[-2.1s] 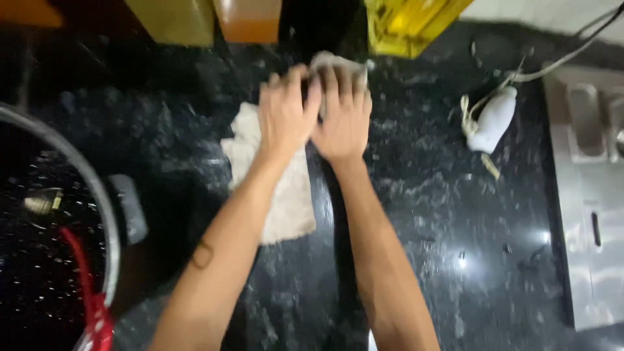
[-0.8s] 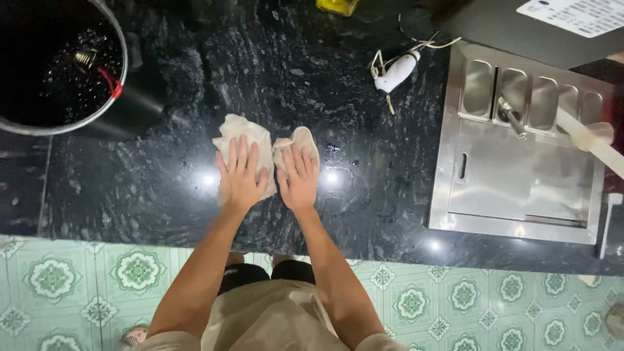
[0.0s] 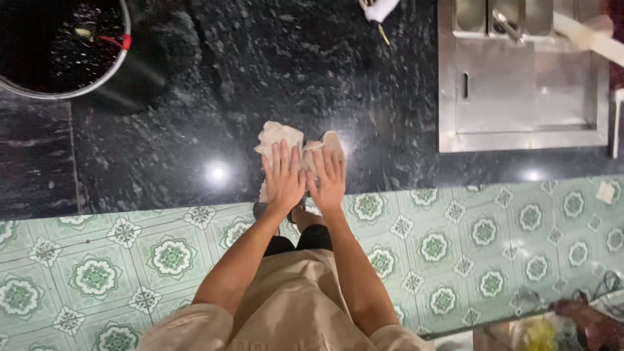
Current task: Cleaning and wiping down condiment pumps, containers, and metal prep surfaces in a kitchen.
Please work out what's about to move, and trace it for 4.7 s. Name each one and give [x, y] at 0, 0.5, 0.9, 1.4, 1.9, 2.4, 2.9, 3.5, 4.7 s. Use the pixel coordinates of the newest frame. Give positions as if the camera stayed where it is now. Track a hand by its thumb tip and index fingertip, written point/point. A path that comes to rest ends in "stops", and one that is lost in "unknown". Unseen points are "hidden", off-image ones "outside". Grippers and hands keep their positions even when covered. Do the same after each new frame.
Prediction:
off-white frayed cloth: [279, 156] [280, 159] [335, 152] [394, 160] [396, 158] [407, 127] [397, 104] [409, 112] [352, 77]
beige hemmed cloth: [325, 153] [332, 164] [391, 156] [442, 166] [445, 167] [453, 129] [451, 108] [449, 108] [400, 99]
left hand: [302, 171]/[291, 146] [305, 173]/[290, 151] [358, 163]/[344, 140] [406, 179]/[409, 158] [413, 174]/[412, 150] [421, 140]/[421, 118] [412, 107]/[406, 87] [424, 125]/[417, 104] [378, 91]/[358, 61]
right hand: [309, 172]/[317, 151] [311, 182]/[318, 160] [369, 171]/[383, 152] [416, 176]/[432, 161] [419, 176]/[439, 160] [425, 140]/[455, 119] [424, 122]/[447, 97] [424, 130]/[440, 103] [379, 111]/[396, 94]

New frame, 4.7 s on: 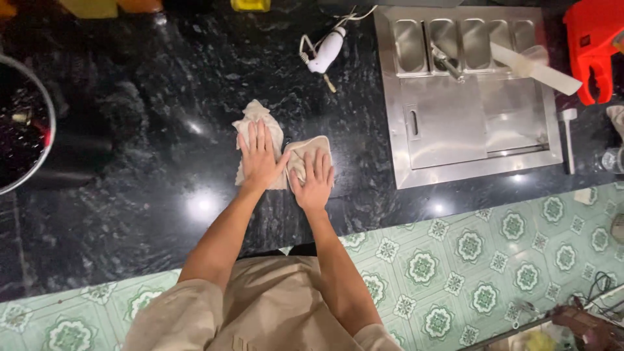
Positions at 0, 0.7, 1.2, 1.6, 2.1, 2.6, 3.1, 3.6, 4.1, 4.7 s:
off-white frayed cloth: [259, 142] [291, 132] [250, 89] [257, 55] [285, 49] [296, 88] [321, 123] stops
beige hemmed cloth: [309, 160] [340, 134] [323, 86] [336, 63] [341, 58] [351, 78] [381, 117] stops
white corded milk frother: [328, 51] [328, 51] [328, 51] [328, 51] [323, 56] [324, 98] [356, 142] [345, 145] [332, 154] [362, 161]
left hand: [289, 152]/[264, 126] [316, 147]/[305, 123] [271, 98]/[250, 81] [276, 58]/[254, 41] [315, 66]/[308, 49] [324, 109]/[318, 96] [354, 160]/[347, 154] [363, 167]/[359, 166] [334, 146]/[329, 145] [370, 151]/[364, 142]
right hand: [292, 172]/[307, 154] [318, 146]/[347, 124] [310, 116]/[323, 92] [318, 86]/[346, 66] [327, 75]/[339, 58] [320, 111]/[341, 82] [382, 145]/[375, 129] [359, 145]/[360, 127] [356, 154]/[348, 141] [384, 164]/[385, 147]

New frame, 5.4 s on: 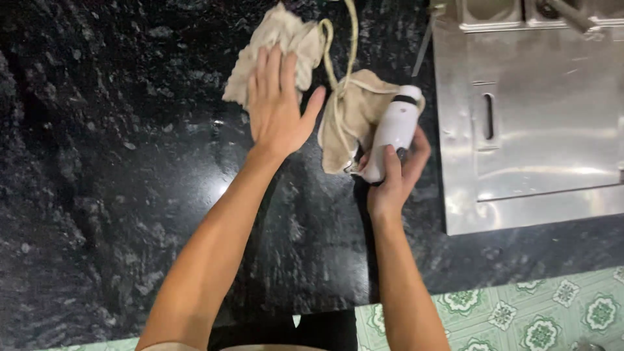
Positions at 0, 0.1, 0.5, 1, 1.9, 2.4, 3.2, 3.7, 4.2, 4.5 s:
off-white frayed cloth: [275, 57] [290, 38] [298, 53] [300, 77] [329, 79] [251, 106] [134, 11] outside [163, 46] [161, 110]
beige hemmed cloth: [359, 115] [359, 115] [359, 115] [359, 115] [383, 107] [301, 121] outside outside [140, 5] [113, 73]
white corded milk frother: [394, 132] [403, 118] [396, 97] [437, 96] [448, 81] stops
yellow syrup pump bottle: outside outside outside outside outside outside outside outside outside [103, 8]
left hand: [320, 90]/[291, 51] [334, 71]/[304, 31] [344, 98]/[324, 60] [341, 113]/[328, 90] [367, 113]/[347, 78] [263, 137]/[241, 109] [137, 11]/outside outside [142, 46]/outside [123, 116]/[74, 54]
right hand: [390, 145]/[410, 124] [386, 137]/[416, 119] [395, 114]/[415, 99] [450, 111]/[449, 107] [396, 132]/[412, 122] [272, 146]/[300, 112] [179, 25]/outside outside [197, 52]/outside [171, 117]/[173, 63]

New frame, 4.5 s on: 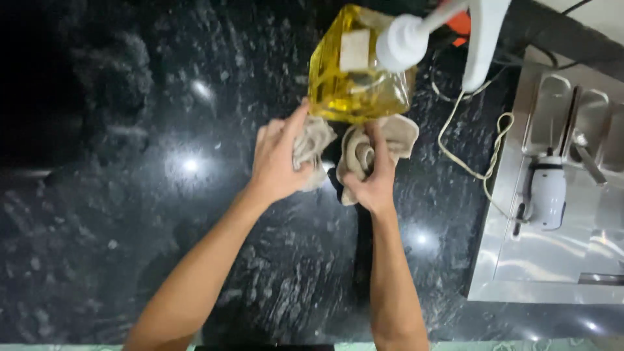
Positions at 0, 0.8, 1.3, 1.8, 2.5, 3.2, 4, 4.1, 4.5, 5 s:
off-white frayed cloth: [309, 146] [307, 250] stops
beige hemmed cloth: [376, 151] [399, 348] outside [448, 295] outside [511, 343] [484, 326] outside outside [481, 328]
yellow syrup pump bottle: [359, 70] [349, 284] [434, 270] [416, 242] [424, 301] [406, 266] [414, 260] [416, 268] [420, 327] [406, 277]
left hand: [307, 162]/[300, 101] [297, 326]/[274, 253] [443, 263]/[436, 240] [471, 272]/[461, 242] [423, 309]/[453, 253] [407, 311]/[436, 242] [456, 289]/[414, 250] [451, 294]/[400, 228] outside/[435, 238] [446, 294]/[394, 262]
right hand: [347, 169]/[370, 121] [380, 277]/[392, 253] [452, 228]/[452, 195] [403, 209]/[406, 199] [448, 245]/[463, 239] [432, 214]/[426, 203] [420, 217]/[419, 203] [438, 221]/[424, 209] [433, 267]/[455, 244] [417, 218]/[408, 209]

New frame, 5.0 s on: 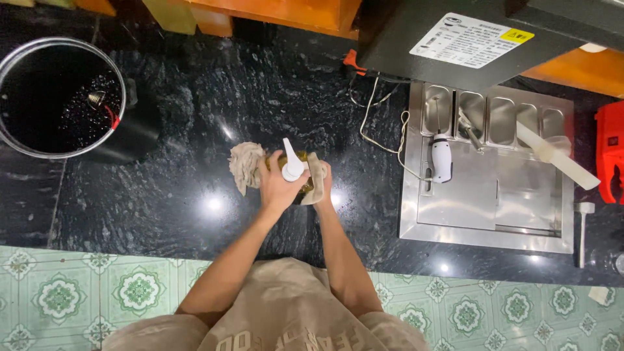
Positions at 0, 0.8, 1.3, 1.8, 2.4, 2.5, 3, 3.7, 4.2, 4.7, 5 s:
beige hemmed cloth: [315, 177] [312, 163] [318, 178] [327, 183] [320, 178] [319, 178] [312, 171] [315, 172] [313, 161] [308, 158] [315, 164]
yellow syrup pump bottle: [295, 175] [292, 172] [287, 163] [293, 162] [292, 158] [290, 159] [281, 155] [292, 152] [283, 144] [276, 138] [278, 120]
left hand: [307, 172]/[277, 149] [303, 175]/[280, 136] [278, 151]/[271, 136] [272, 144]/[272, 131] [274, 139]/[271, 129] [274, 138]/[270, 127] [275, 143]/[264, 127] [296, 142]/[284, 123] [288, 133]/[272, 115] [295, 132]/[276, 109] [284, 132]/[259, 95]
right hand: [315, 160]/[315, 161] [299, 151]/[300, 142] [306, 166]/[310, 150] [298, 182]/[306, 156] [323, 162]/[313, 159] [321, 161]/[314, 159] [309, 159]/[315, 153] [315, 161]/[319, 155] [309, 150]/[319, 146] [287, 173]/[303, 153] [286, 152]/[300, 149]

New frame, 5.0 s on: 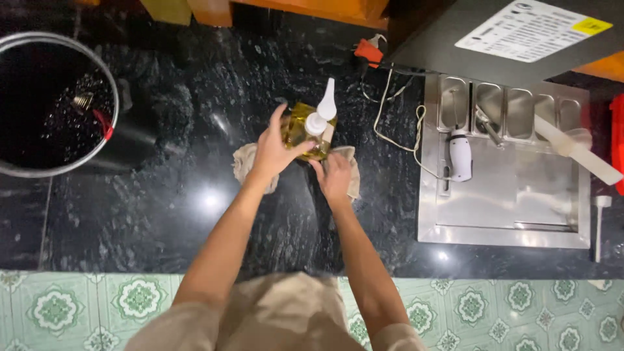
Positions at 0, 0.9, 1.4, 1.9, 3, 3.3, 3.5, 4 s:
off-white frayed cloth: [250, 164] [250, 164] [250, 164] [239, 87] [290, 190] [297, 180] [304, 158] [355, 104]
beige hemmed cloth: [343, 171] [343, 171] [343, 171] [325, 87] [344, 213] [352, 208] [353, 202] [362, 187]
yellow syrup pump bottle: [309, 131] [283, 26] [295, 7] outside stops
left hand: [315, 143]/[286, 103] [273, 58]/[262, 37] [282, 25]/[272, 26] [253, 41]/[248, 48] [314, 224]/[323, 203] [322, 208]/[330, 183] [328, 176]/[337, 153] [375, 116]/[388, 94]
right hand: [312, 159]/[326, 155] [299, 64]/[306, 69] [308, 30]/[315, 42] [307, 53]/[326, 40] [322, 221]/[348, 203] [339, 202]/[370, 195] [352, 188]/[378, 183] [366, 168]/[385, 163]

